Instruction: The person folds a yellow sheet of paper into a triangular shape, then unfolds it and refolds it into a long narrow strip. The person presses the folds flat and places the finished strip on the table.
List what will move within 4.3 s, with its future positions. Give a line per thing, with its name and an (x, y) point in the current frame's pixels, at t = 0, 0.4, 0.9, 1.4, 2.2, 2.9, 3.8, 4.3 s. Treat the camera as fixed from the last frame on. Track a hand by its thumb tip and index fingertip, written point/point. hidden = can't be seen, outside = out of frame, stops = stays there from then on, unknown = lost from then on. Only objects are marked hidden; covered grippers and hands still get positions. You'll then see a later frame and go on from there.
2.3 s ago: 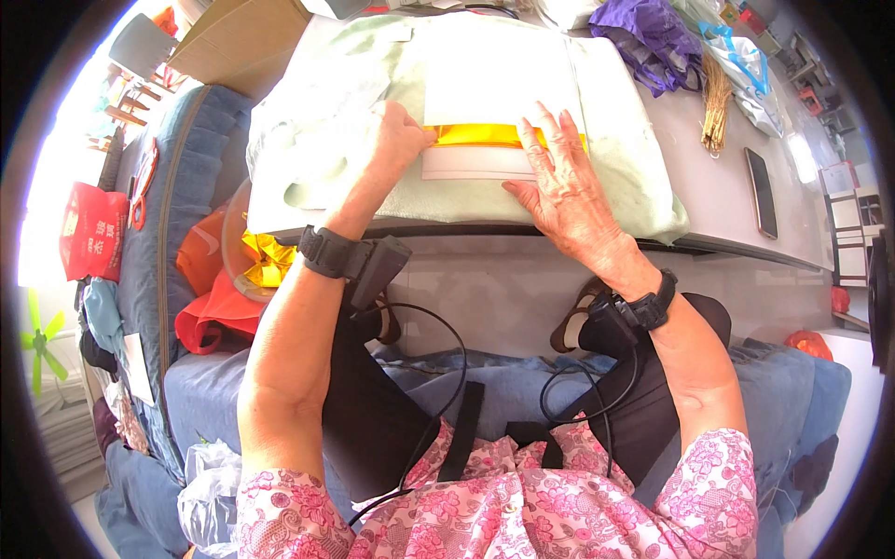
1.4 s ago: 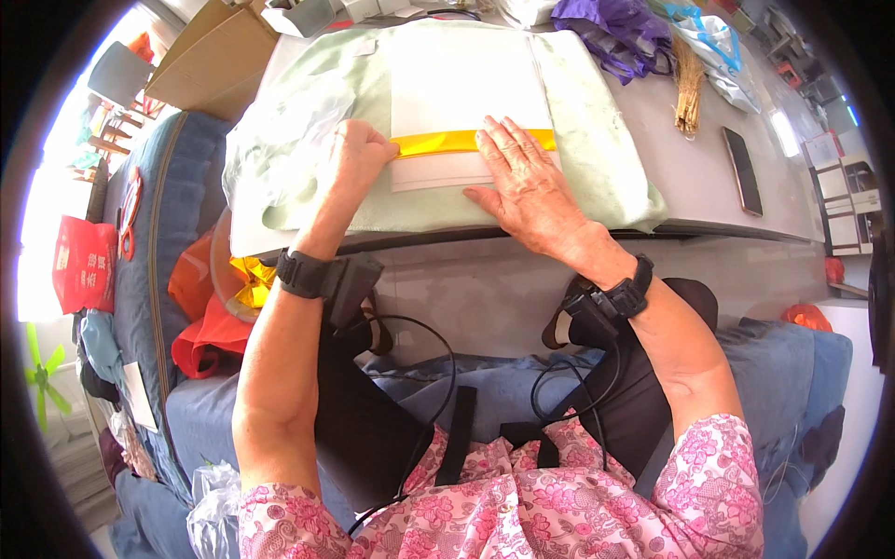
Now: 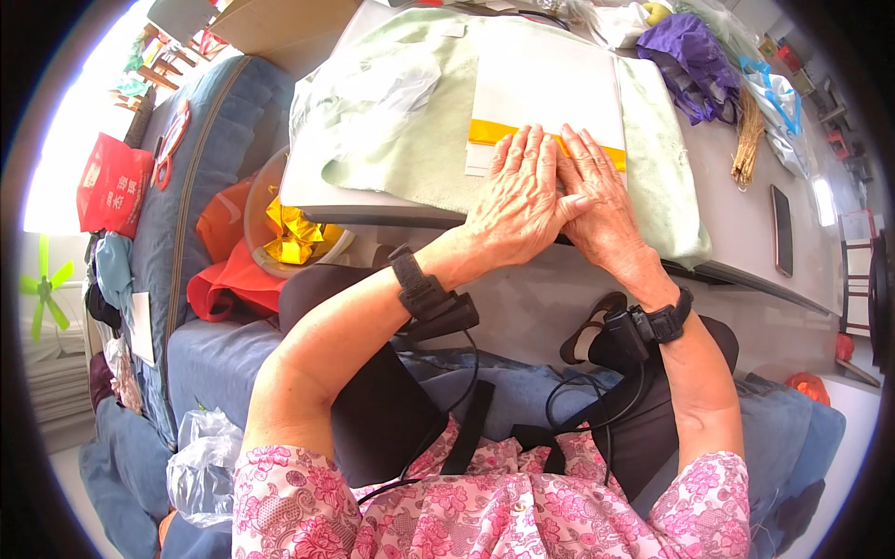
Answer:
left hand: (585, 202)/(546, 136) (559, 197)/(518, 131) (514, 179)/(470, 119) (572, 211)/(540, 142) (581, 206)/(542, 138) (582, 207)/(542, 137) (533, 186)/(502, 127) (515, 174)/(500, 131)
right hand: (550, 198)/(554, 141) (545, 193)/(553, 142) (541, 188)/(555, 138) (552, 197)/(560, 142) (588, 188)/(604, 138) (577, 192)/(582, 144) (573, 190)/(576, 145) (579, 170)/(573, 148)

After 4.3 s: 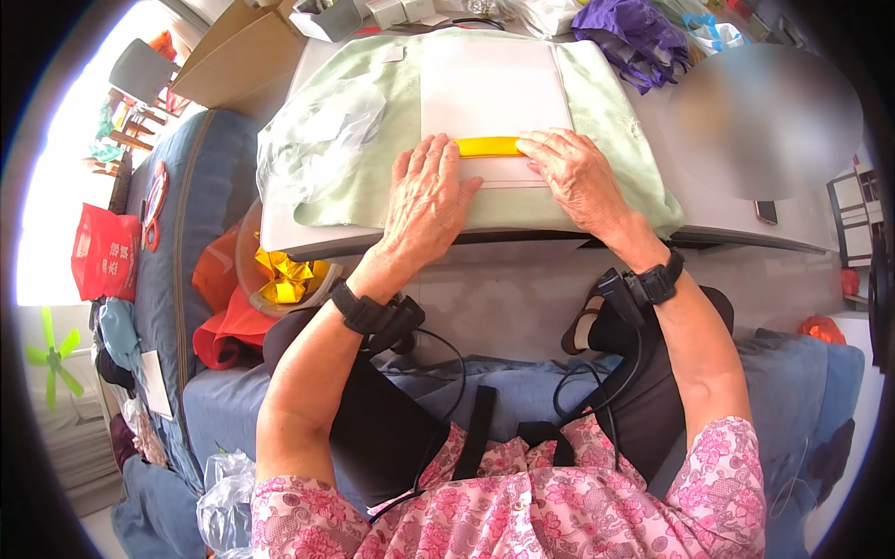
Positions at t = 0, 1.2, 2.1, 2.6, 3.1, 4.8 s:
gold foil paper sheet with white back: (494, 109) (487, 95) (531, 96) (505, 143) (518, 161) (495, 115)
left hand: (474, 182)/(451, 143) (440, 158)/(440, 153) (528, 179)/(515, 161) (464, 121)/(422, 82) (433, 138)/(440, 139) (431, 135)/(427, 127)
right hand: (536, 165)/(526, 144) (537, 132)/(536, 109) (533, 132)/(529, 143) (549, 168)/(529, 165) (574, 163)/(546, 154) (548, 155)/(542, 141)

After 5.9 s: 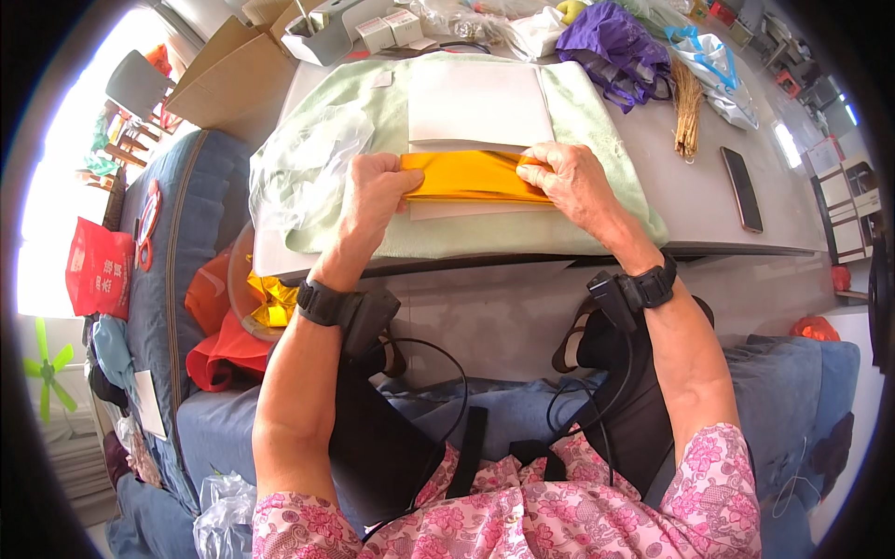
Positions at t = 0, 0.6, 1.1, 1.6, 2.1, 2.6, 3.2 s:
left hand: (421, 169)/(417, 183) (416, 167)/(406, 176) (419, 166)/(408, 175) (418, 164)/(408, 171) (419, 159)/(411, 170) (419, 157)/(407, 161) (461, 156)/(457, 142)
right hand: (525, 172)/(528, 167) (529, 160)/(540, 149) (510, 171)/(509, 147) (492, 189)/(488, 158) (492, 181)/(488, 152) (482, 193)/(486, 149) (475, 204)/(481, 149)

